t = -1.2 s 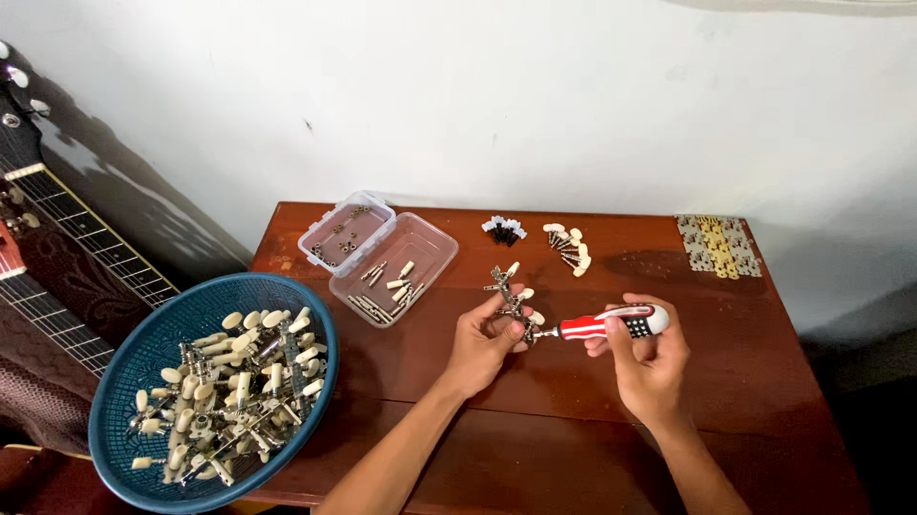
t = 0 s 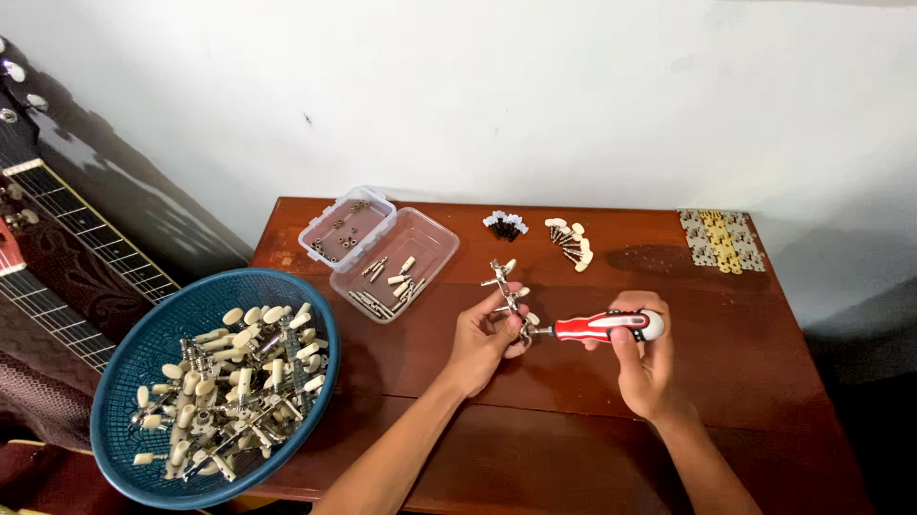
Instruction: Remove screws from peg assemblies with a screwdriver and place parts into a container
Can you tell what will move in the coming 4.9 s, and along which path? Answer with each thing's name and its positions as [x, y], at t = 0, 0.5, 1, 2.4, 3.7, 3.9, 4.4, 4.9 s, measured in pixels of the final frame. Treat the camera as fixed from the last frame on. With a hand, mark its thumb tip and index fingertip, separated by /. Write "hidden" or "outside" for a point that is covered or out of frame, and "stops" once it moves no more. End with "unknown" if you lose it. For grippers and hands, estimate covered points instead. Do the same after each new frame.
American flag pattern screwdriver: [599, 328] [595, 307] [599, 306] stops
right hand: [620, 326]/[623, 307] [646, 305]/[647, 276] [641, 297]/[652, 269] [646, 296]/[651, 274] [645, 296]/[649, 271] [648, 297]/[648, 276] stops

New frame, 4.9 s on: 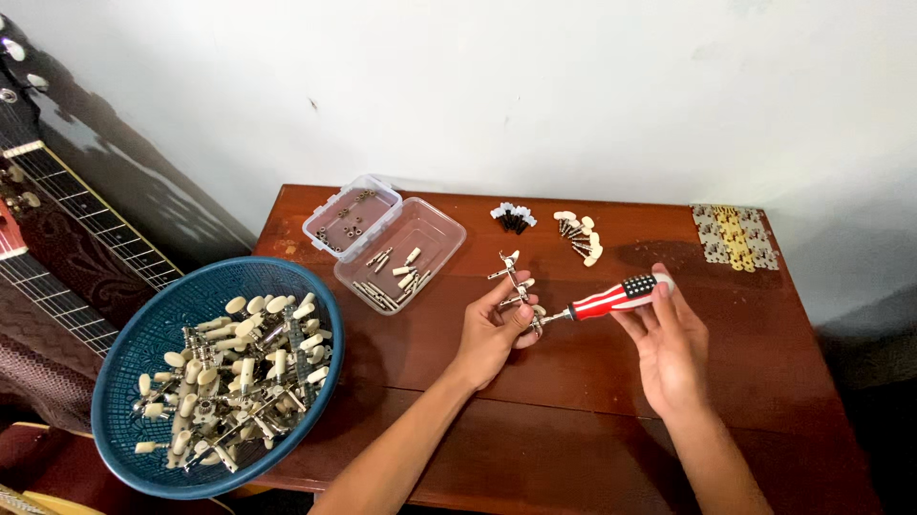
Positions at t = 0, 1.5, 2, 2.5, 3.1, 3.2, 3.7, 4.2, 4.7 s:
American flag pattern screwdriver: [609, 299] [610, 305] [610, 300] [612, 312] [618, 310] [619, 311] [690, 306] [656, 325] [646, 330]
small round metal gear: [537, 322] [539, 323] [539, 321] [537, 323] [550, 359] stops
right hand: [663, 290]/[654, 271] [658, 293]/[652, 274] [656, 295]/[650, 272] [655, 291]/[650, 274] [664, 287]/[653, 277] [665, 286]/[654, 276] [664, 287]/[673, 271] [630, 316]/[630, 306] [627, 330]/[624, 330]

